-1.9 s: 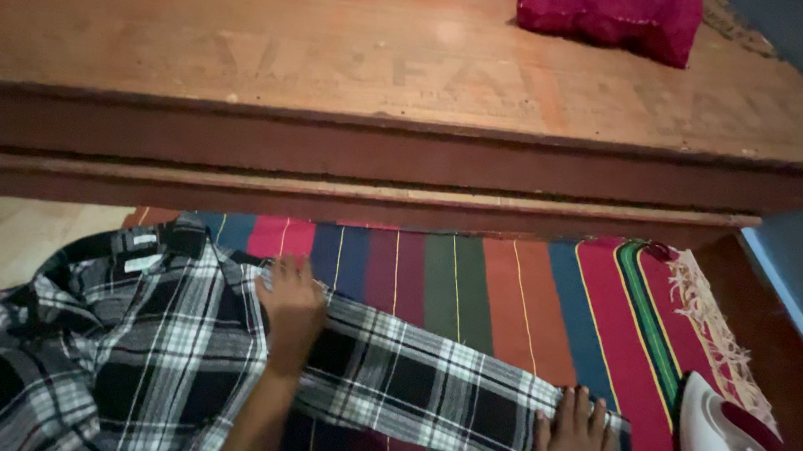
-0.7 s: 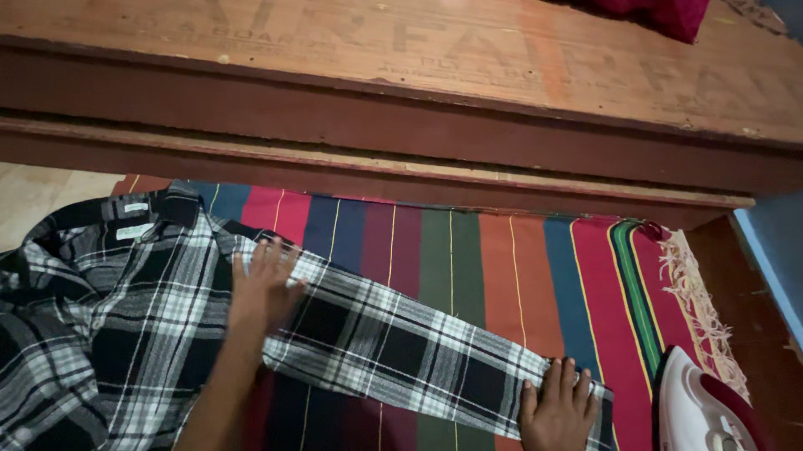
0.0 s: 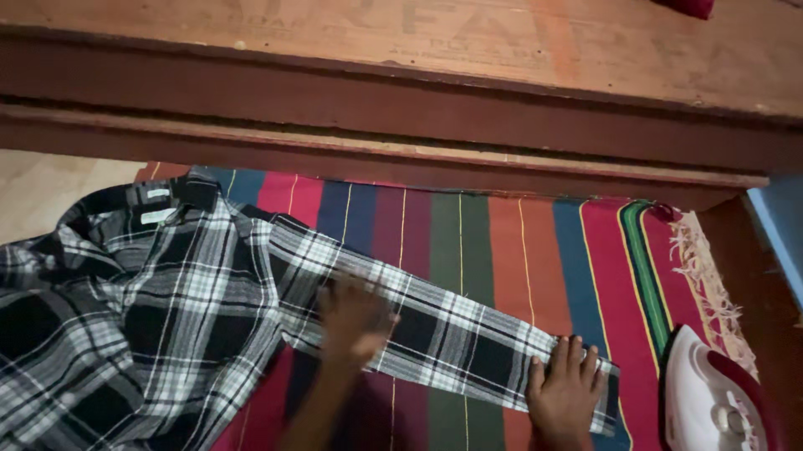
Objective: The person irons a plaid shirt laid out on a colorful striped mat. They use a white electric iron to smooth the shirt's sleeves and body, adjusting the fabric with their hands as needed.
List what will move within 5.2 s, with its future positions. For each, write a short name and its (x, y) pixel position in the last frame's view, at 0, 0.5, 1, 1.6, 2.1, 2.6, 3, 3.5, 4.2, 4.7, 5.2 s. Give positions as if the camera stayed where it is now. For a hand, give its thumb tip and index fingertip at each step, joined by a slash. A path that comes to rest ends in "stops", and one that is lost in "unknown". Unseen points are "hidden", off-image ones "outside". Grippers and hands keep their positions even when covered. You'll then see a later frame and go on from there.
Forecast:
left hand: (399, 312)/(373, 268) (312, 293)/(296, 260) (313, 292)/(297, 259) (311, 295)/(300, 262) (316, 298)/(296, 271) (421, 381)/(414, 342) (471, 343)/(453, 308) (311, 281)/(291, 253) (410, 288)/(401, 257) (310, 275)/(291, 248) (325, 320)/(304, 293)
right hand: (537, 359)/(565, 338) (534, 360)/(563, 339) (461, 331)/(495, 301) (445, 344)/(475, 307) (533, 365)/(561, 334) (529, 363)/(559, 331) (533, 358)/(562, 328) (537, 368)/(564, 335) stops

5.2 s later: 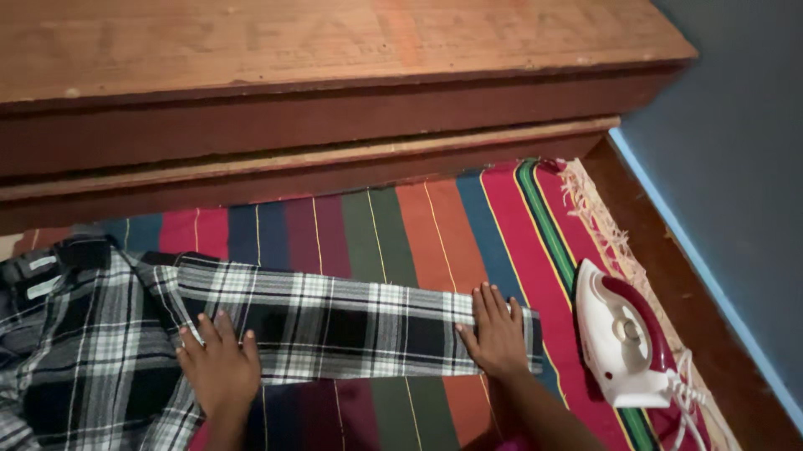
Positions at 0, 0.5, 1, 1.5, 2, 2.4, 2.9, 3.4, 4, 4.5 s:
black and white plaid shirt: (138, 351) (128, 354) (137, 349) (121, 361) stops
white and maroon electric iron: (621, 338) (621, 338) (621, 338) (621, 338) (621, 338) (621, 338) (621, 338) (608, 335) (535, 323) (531, 303)
left hand: (248, 335)/(218, 314) (185, 287)/(187, 255) (174, 281)/(155, 267) (360, 308)/(341, 282) (273, 391)/(245, 363) (279, 399)/(245, 370) (296, 447)/(256, 417) outside/(263, 441) (325, 393)/(297, 356) (318, 394)/(282, 365)
right hand: (460, 321)/(479, 290) (484, 308)/(492, 297) (491, 275)/(496, 267) (402, 309)/(417, 270) (469, 305)/(501, 273) (470, 328)/(503, 296) (586, 331)/(599, 309) (643, 324)/(641, 303) (555, 309)/(556, 272) (546, 283)/(550, 249)

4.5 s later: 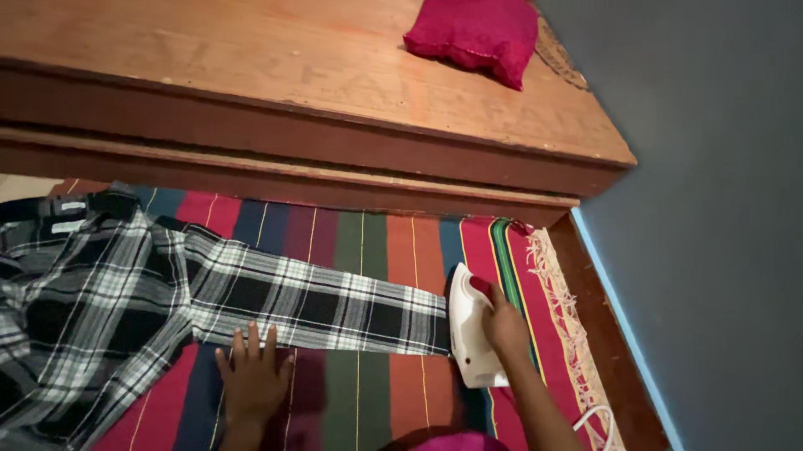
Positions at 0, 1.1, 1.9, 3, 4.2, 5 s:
white and maroon electric iron: (477, 328) (465, 358) (441, 326) (426, 335) (392, 323) (382, 330)
right hand: (488, 306)/(495, 282) (466, 327)/(479, 300) (443, 290)/(455, 269) (424, 298)/(431, 287) (385, 284)/(390, 269) (371, 296)/(375, 274)

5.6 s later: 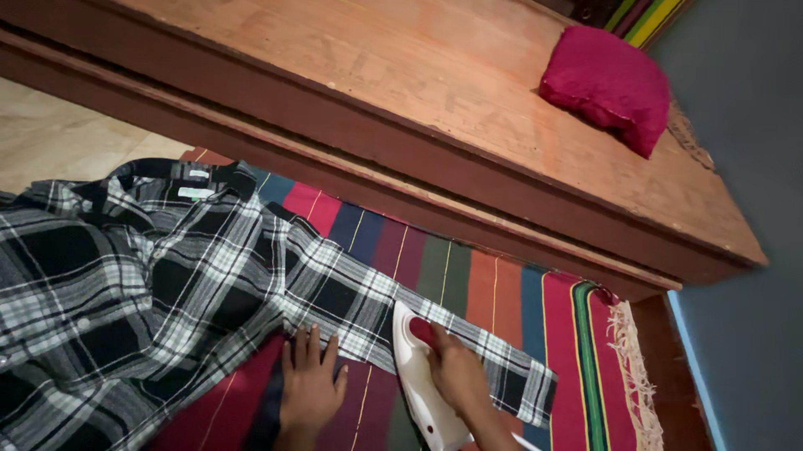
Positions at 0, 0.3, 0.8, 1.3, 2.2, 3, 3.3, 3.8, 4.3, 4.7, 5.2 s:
white and maroon electric iron: (428, 378) (418, 338) (414, 367) (389, 311) (356, 272) (342, 269) (343, 307) (334, 296) (354, 354) (342, 341) (367, 366)
left hand: (345, 368)/(334, 332) (346, 366)/(334, 330) (347, 364)/(337, 330) (319, 228)/(325, 208) (301, 216)/(281, 204) (305, 338)/(295, 300) (286, 330)/(277, 294) (285, 330)/(273, 290) (274, 327)/(266, 294) stops
right hand: (431, 351)/(436, 323) (419, 311)/(425, 287) (414, 343)/(411, 313) (390, 289)/(392, 264) (350, 257)/(346, 235) (332, 247)/(332, 221) (333, 286)/(330, 258) (328, 271)/(324, 248) (345, 345)/(334, 313) (334, 328)/(325, 296) (363, 354)/(357, 321)

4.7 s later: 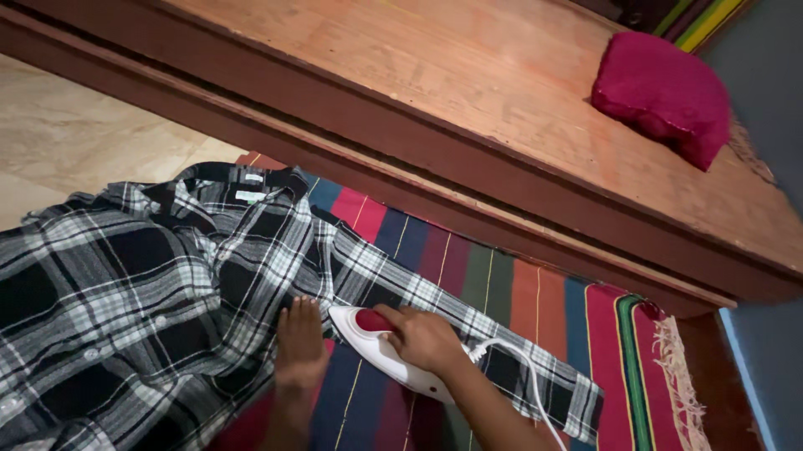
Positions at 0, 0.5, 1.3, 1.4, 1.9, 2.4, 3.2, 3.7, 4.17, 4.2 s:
white and maroon electric iron: (394, 352) (419, 379) (375, 279) (375, 277) (386, 349) (372, 287) (416, 354) (408, 279) (453, 362) (455, 363)
left hand: (320, 334)/(314, 299) (320, 332)/(314, 302) (336, 335)/(320, 295) (337, 338)/(320, 297) (337, 346)/(320, 303) (337, 340)/(319, 299) (349, 351)/(353, 315) (353, 342)/(355, 312) (349, 349)/(354, 314) (350, 348)/(354, 314)
right hand: (386, 339)/(377, 306) (414, 366)/(408, 332) (372, 252)/(376, 229) (369, 249)/(375, 225) (380, 326)/(383, 301) (369, 257)/(377, 236) (411, 325)/(419, 299) (408, 253)/(417, 232) (455, 330)/(466, 307) (460, 333)/(470, 311)

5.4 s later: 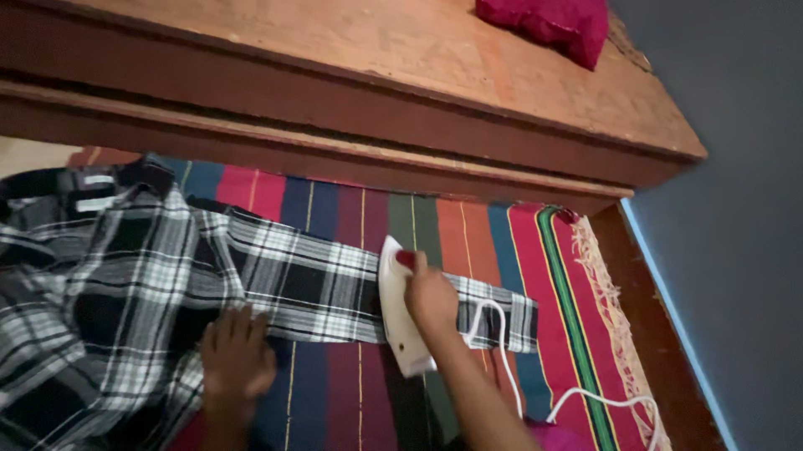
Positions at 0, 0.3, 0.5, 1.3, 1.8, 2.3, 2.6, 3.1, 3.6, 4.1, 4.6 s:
white and maroon electric iron: (408, 308) (417, 301) (488, 314) (538, 348) (533, 332) (516, 328) (501, 326) (497, 312) (471, 316) (468, 352) (465, 323)
left hand: (266, 344)/(261, 311) (268, 339)/(263, 307) (267, 337)/(264, 309) (266, 342)/(266, 310) (271, 346)/(266, 315) (306, 359)/(301, 321) (307, 353)/(302, 319) (315, 356)/(309, 321) (314, 352)/(310, 320) (316, 353)/(311, 322) (313, 353)/(305, 320)
right hand: (409, 278)/(420, 260) (417, 275)/(417, 252) (497, 288)/(487, 269) (546, 324)/(557, 297) (544, 305)/(556, 285) (523, 304)/(530, 280) (499, 298)/(501, 279) (497, 278)/(508, 260) (477, 285)/(494, 265) (478, 319)/(488, 306) (473, 282)/(484, 273)

